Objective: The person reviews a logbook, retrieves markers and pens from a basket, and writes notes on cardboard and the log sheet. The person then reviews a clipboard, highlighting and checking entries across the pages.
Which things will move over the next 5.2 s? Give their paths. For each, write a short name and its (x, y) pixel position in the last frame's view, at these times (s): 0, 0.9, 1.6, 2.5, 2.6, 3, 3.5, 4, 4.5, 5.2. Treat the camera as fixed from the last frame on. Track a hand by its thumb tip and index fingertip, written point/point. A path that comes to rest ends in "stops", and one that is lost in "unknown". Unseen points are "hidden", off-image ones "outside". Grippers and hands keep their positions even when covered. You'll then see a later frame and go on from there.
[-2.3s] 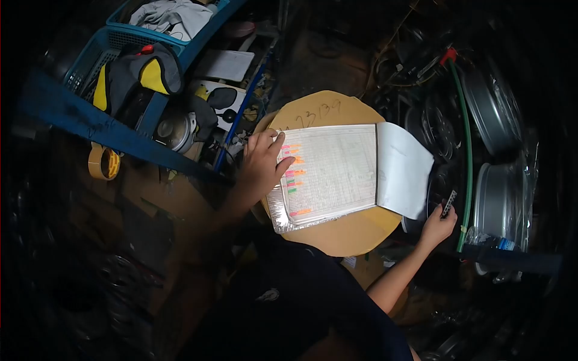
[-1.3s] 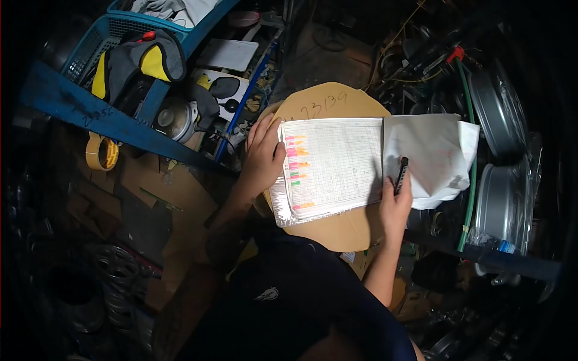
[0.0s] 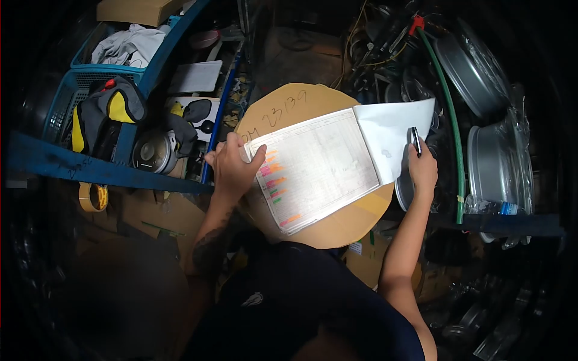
logbook with highlighted pages: (314, 170) (338, 199) (338, 196) (339, 194) (340, 194) (339, 189) stops
black marker: (416, 142) hidden (372, 177) (367, 187) stops
left hand: (261, 151)/(246, 143) (299, 151)/(298, 144) (286, 170)/(296, 154) (290, 183)/(294, 155) (291, 184)/(296, 156) (289, 188)/(298, 158) (291, 191)/(295, 159) (291, 184)/(294, 157) (221, 175)/(226, 168) (169, 149)/(142, 121)
right hand: (413, 147)/(419, 139) (397, 203)/(397, 198) (381, 189)/(393, 166) (324, 200)/(315, 181) (323, 204)/(311, 186) (324, 216)/(312, 205) (341, 192)/(337, 184) (339, 190)/(337, 183) (302, 194)/(298, 189) (309, 191)/(305, 187)

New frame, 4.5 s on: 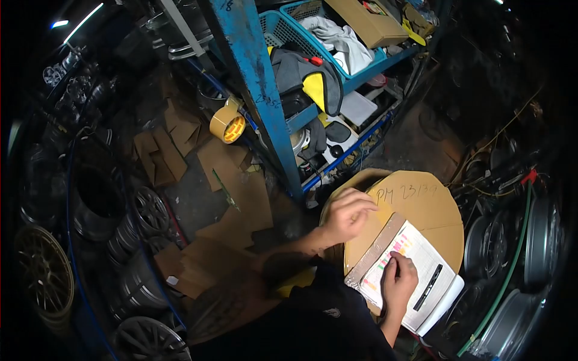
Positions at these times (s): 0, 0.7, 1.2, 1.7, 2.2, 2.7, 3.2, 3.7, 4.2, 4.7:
grey and yellow cloth: (305, 79) (305, 79) (305, 79) (306, 66) (281, 58) (289, 50) stops
green highlighter: hidden hidden hidden hidden hidden (319, 73) (319, 73) (319, 73) (313, 71) (306, 68)
left hand: (364, 208)/(373, 207) (366, 168)/(361, 129) (349, 98)/(329, 54) (306, 45)/(303, 45) (325, 63)/(310, 44) (307, 65)/(308, 60) (300, 133)/(303, 124) (291, 129)/(265, 124) stops
right hand: (395, 261)/(395, 256) (401, 263)/(401, 258) (400, 263)/(400, 259) (400, 263)/(399, 259) (401, 261)/(400, 257) (401, 259)/(400, 256) (387, 263)/(394, 249) (351, 86)/(336, 70) (325, 75)/(330, 71) (312, 85)/(323, 80)

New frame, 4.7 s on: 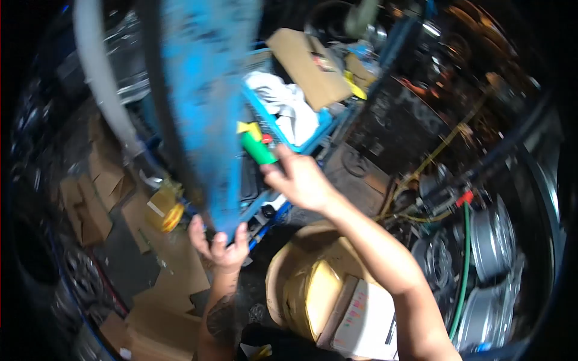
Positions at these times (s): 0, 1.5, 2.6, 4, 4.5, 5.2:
grey and yellow cloth: (249, 130) (242, 113) (243, 105) (241, 84) (246, 97) (246, 97)
green highlighter: (258, 149) (252, 96) (230, 133) (256, 72) (265, 109) (294, 94)
black patterned wallet: hidden (242, 164) (251, 165) (215, 149) stops
left hand: (241, 225)/(219, 232) (242, 227)/(204, 232) stops
right hand: (266, 171)/(276, 163) (258, 110)/(263, 103) (248, 164)/(238, 127) (245, 88)/(253, 81) (275, 123)/(264, 114) (284, 107)/(285, 92)

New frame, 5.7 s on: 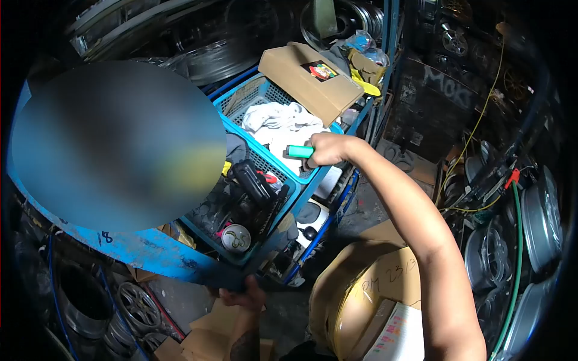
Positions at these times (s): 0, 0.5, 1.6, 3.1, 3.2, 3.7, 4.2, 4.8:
grey and yellow cloth: (233, 153) (233, 153) (233, 153) (233, 153) (233, 153) (233, 153) (233, 153) (199, 143)
green highlighter: (300, 152) (287, 154) (413, 203) (254, 189) (246, 225) (256, 195) (272, 247) (213, 160)
pale pink pen: hidden hidden (369, 202) (298, 162) stops
black patterned wallet: (215, 209) (215, 209) (215, 209) (215, 209) (215, 209) (215, 209) (215, 209) (192, 167)
black plastic case: (253, 183) (253, 183) (253, 183) (253, 183) (253, 183) (253, 183) (253, 183) (223, 191)
left hand: (246, 277)/(215, 287) (249, 276)/(220, 284) (256, 280)/(230, 277) (253, 283)/(244, 286) (253, 283)/(243, 286) (255, 277)/(254, 279) (254, 285)/(254, 293) (253, 281)/(233, 287)
right hand: (311, 164)/(310, 160) (301, 162)/(279, 150) (383, 229)/(371, 216) (251, 201)/(247, 190) (249, 231)/(249, 218) (258, 200)/(251, 193) (289, 242)/(272, 237) (221, 171)/(218, 156)

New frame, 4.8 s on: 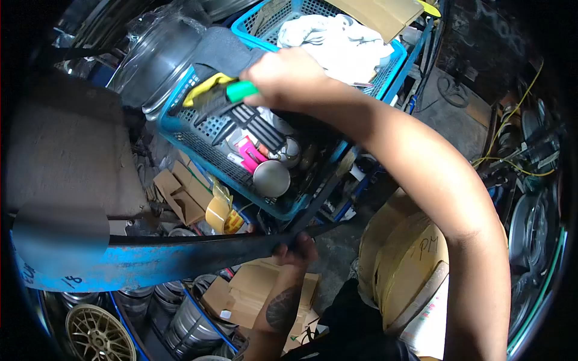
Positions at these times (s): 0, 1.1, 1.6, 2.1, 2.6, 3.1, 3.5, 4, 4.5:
grey and yellow cloth: (217, 72) (226, 81) stops
green highlighter: (242, 90) (285, 92) (281, 61) (281, 109) (277, 116) (234, 63) (295, 113) (305, 70) (306, 112)
black patterned wallet: (213, 105) (220, 133) stops
black plastic case: (260, 127) (298, 155) (298, 155) (298, 155) (298, 155) (298, 155) (298, 155) (298, 155) (306, 158)
white round cap with tape: hidden hidden (290, 121) (267, 115) (244, 110) (222, 105) (238, 100) stops
red and black utility knife: hidden hidden (313, 111) (318, 143) (318, 143) (235, 114) (277, 121) stops
left hand: (303, 234)/(279, 247) (298, 228)/(286, 241) (301, 227)/(286, 240) (305, 231)/(286, 236) (304, 230)/(281, 236) (304, 229)/(284, 237) (299, 227)/(283, 238) (299, 229)/(274, 239) (294, 230)/(270, 245)
right hand: (254, 102)/(249, 84) (293, 114)/(305, 100) (293, 81)/(292, 80) (297, 130)/(307, 111) (293, 143)/(295, 116) (212, 91)/(234, 93) (309, 128)/(293, 112) (293, 89)/(309, 74) (307, 144)/(316, 127)

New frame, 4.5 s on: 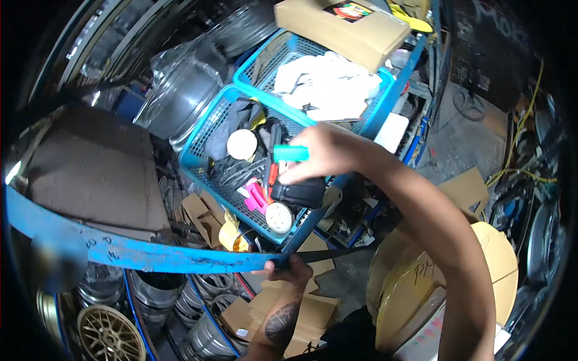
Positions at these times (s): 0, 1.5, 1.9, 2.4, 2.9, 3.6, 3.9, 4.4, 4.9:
green highlighter: (291, 153) (263, 164) (276, 141) (265, 172) (271, 169) (384, 110) (374, 119) (423, 127) (453, 194)
black plastic case: (300, 191) (264, 139) stops
round silver wheel cap: (279, 218) (264, 180) (272, 154) (271, 196) (280, 192) stops
left hand: (291, 253)/(265, 263) (295, 255)/(265, 266) (295, 253)/(275, 263) (293, 253)/(276, 264) (298, 256)/(277, 263) (302, 256)/(290, 260) (310, 254)/(297, 257) unknown
right hand: (291, 181)/(303, 165) (266, 173)/(254, 156) (275, 153)/(269, 138) (259, 186)/(270, 177) (267, 179)/(277, 170) (388, 119)/(373, 113) (391, 125)/(377, 118) (421, 136)/(403, 110) (460, 205)/(449, 193)

